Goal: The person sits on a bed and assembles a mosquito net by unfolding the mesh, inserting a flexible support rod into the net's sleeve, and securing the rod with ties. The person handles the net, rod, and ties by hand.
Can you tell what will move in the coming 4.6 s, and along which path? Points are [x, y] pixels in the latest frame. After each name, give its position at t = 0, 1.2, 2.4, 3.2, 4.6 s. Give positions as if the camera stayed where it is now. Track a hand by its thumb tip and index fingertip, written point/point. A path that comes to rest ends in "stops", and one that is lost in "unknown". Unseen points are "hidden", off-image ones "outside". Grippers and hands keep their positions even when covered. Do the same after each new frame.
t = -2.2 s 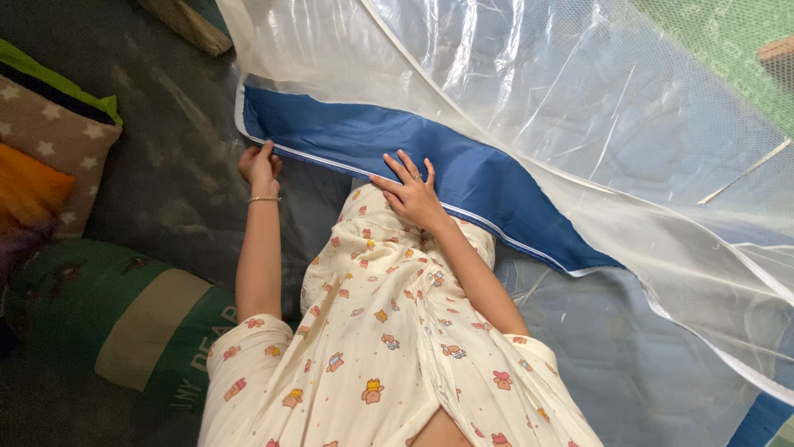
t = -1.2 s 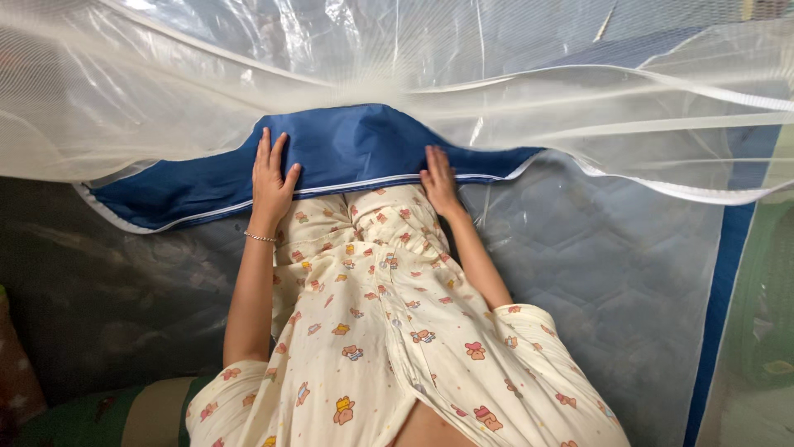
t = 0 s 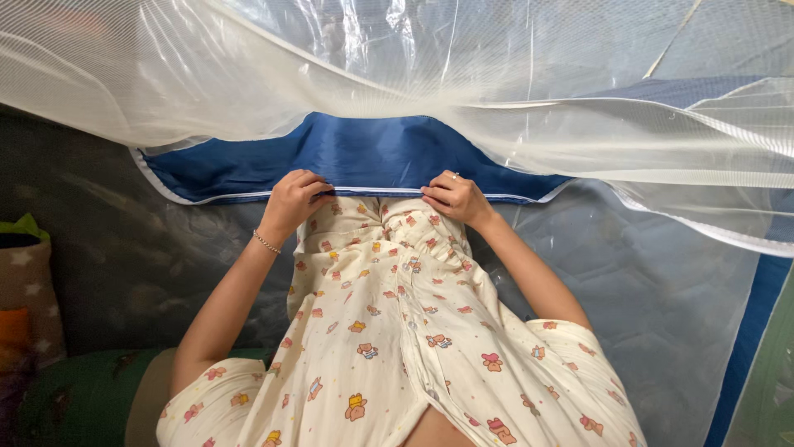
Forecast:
white mosquito net flap with blue hem: [372, 149] [370, 146] [371, 151] [352, 148] [338, 150]
left hand: [329, 198]/[327, 189] [325, 196]/[327, 186] [318, 182]/[319, 178] [318, 184]/[273, 159] [261, 184]/[259, 186]
right hand: [425, 198]/[427, 191] [422, 196]/[420, 188] [460, 192]/[459, 186] [338, 219]/[326, 181] [342, 218]/[332, 184]

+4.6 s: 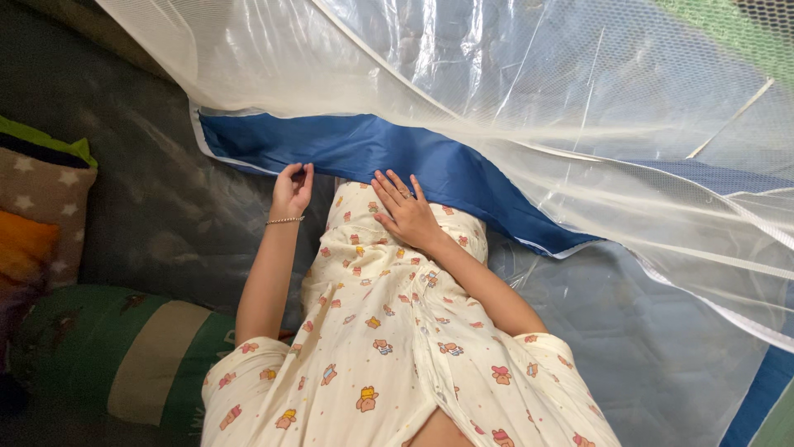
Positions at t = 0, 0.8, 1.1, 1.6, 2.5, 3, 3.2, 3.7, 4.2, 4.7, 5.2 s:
white mosquito net flap with blue hem: [385, 149] [389, 149] [403, 154] [422, 174] [422, 160] stops
left hand: [300, 163]/[298, 164] [259, 146]/[235, 150] [393, 188]/[389, 156] [390, 184]/[383, 156] [387, 137]/[385, 113] [375, 170]/[374, 165] [369, 172]/[372, 167] [369, 176]/[377, 170] [367, 171]/[374, 163] [363, 160]/[365, 155] [360, 161]/[316, 140]
right hand: [375, 215]/[374, 181] [375, 215]/[373, 181] [380, 216]/[381, 181] [455, 217]/[476, 195] [501, 173]/[499, 166] [460, 199]/[461, 190] [459, 200]/[462, 192] [461, 201]/[462, 190] [473, 190]/[469, 185] [480, 195]/[482, 191] [485, 212]/[481, 213]

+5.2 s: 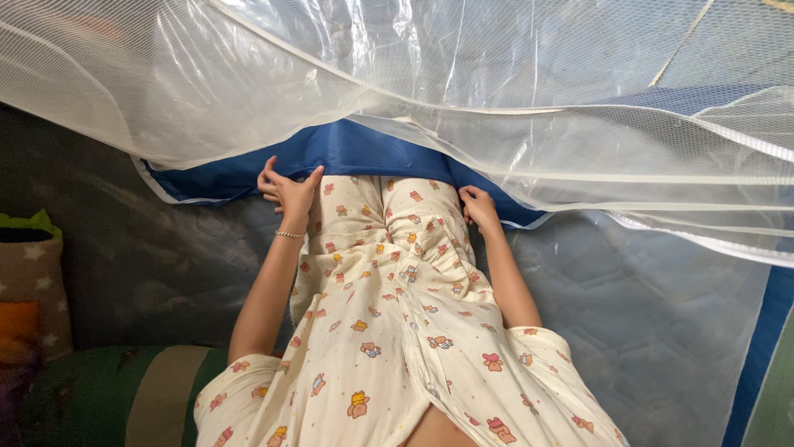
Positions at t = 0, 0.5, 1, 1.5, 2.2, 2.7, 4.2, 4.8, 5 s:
white mosquito net flap with blue hem: [378, 151] [377, 152] [381, 144] [391, 122] [399, 113] [400, 121] [401, 123] [409, 121] [409, 119]
left hand: [321, 169]/[272, 160] [310, 167]/[286, 185] [291, 138]/[290, 144] [281, 103]/[286, 105] [279, 110]/[284, 116] [269, 102]/[271, 107] [242, 104]/[245, 109] [245, 88]/[246, 91] [241, 90]/[244, 92]
right hand: [460, 190]/[457, 192] [459, 193]/[452, 192] [470, 163]/[466, 162] [486, 133]/[496, 132] [525, 125]/[553, 139] [548, 117]/[544, 117] [582, 128]/[570, 136] [586, 129]/[588, 127] [591, 136]/[596, 141]

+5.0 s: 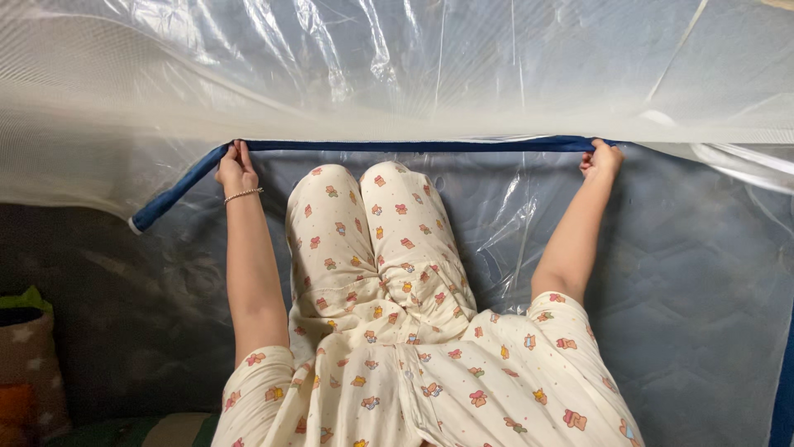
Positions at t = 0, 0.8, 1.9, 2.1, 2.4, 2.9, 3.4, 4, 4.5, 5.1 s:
left hand: [228, 141]/[231, 143] [209, 148]/[216, 148] [194, 147]/[198, 147] [184, 145]/[190, 145] [185, 157]/[182, 166] [163, 162]/[164, 163] [158, 162]/[159, 171] [142, 151]/[146, 153] [134, 161]/[140, 160] [125, 156]/[133, 160]
right hand: [592, 135]/[597, 139] [607, 134]/[616, 133] [636, 118]/[639, 116] [632, 124]/[648, 118] [649, 129]/[651, 126] [643, 136]/[655, 140] [662, 139]/[667, 138] [678, 145]/[681, 148] [703, 127]/[710, 122] [697, 150]/[696, 144]

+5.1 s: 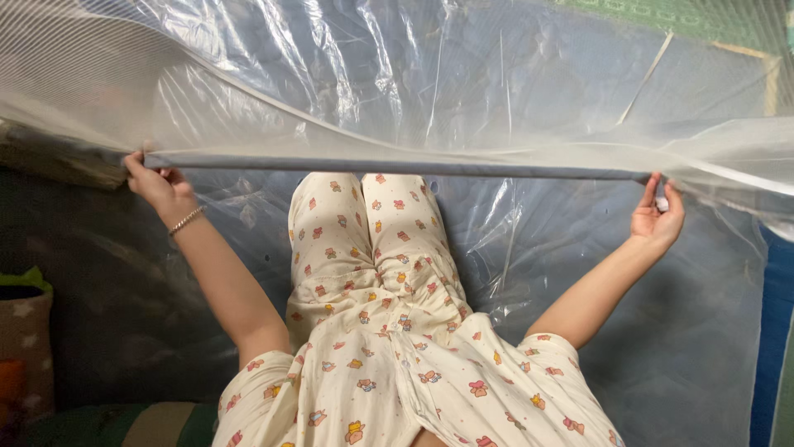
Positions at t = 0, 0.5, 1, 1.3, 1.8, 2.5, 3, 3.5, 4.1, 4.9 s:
white mosquito net flap with blue hem: [397, 166] [398, 158] [402, 140] [403, 145] [413, 117] [405, 109] [396, 111] [410, 104] [415, 76] [405, 134]
left hand: [133, 150]/[141, 155] [132, 123]/[136, 131] [147, 112]/[155, 108] [149, 109]/[142, 112] [141, 91]/[153, 90] [139, 73]/[143, 62] [141, 66]/[133, 64] [94, 50]/[86, 45] [81, 58]/[66, 39] [50, 61]/[56, 48]
right hand: [671, 183]/[670, 177] [680, 180]/[672, 182] [682, 166]/[679, 165] [688, 176]/[686, 176] [698, 149]/[701, 150] [706, 157]/[711, 156] [728, 162]/[727, 168] [749, 153]/[749, 151] [780, 151]/[773, 130] [700, 150]/[683, 119]

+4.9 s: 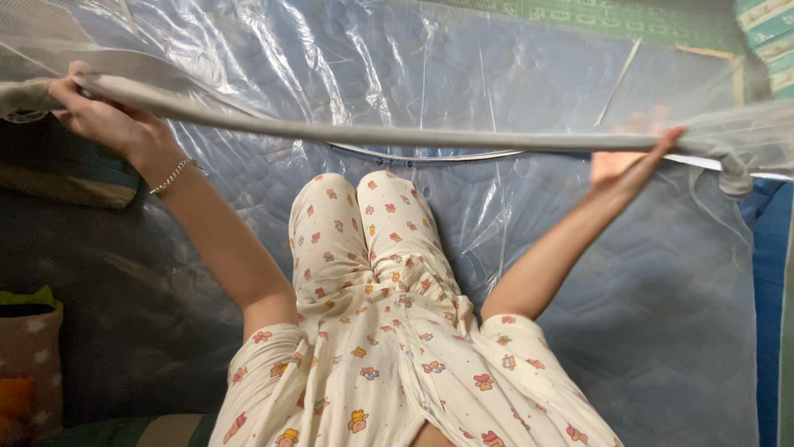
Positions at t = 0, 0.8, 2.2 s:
white mosquito net flap with blue hem: [397, 137] [376, 66] [388, 10]
left hand: [61, 83]/[66, 72] [67, 67]/[67, 51] [40, 21]/[47, 14]
right hand: [682, 137]/[664, 111] [669, 90]/[660, 91] [756, 67]/[755, 54]

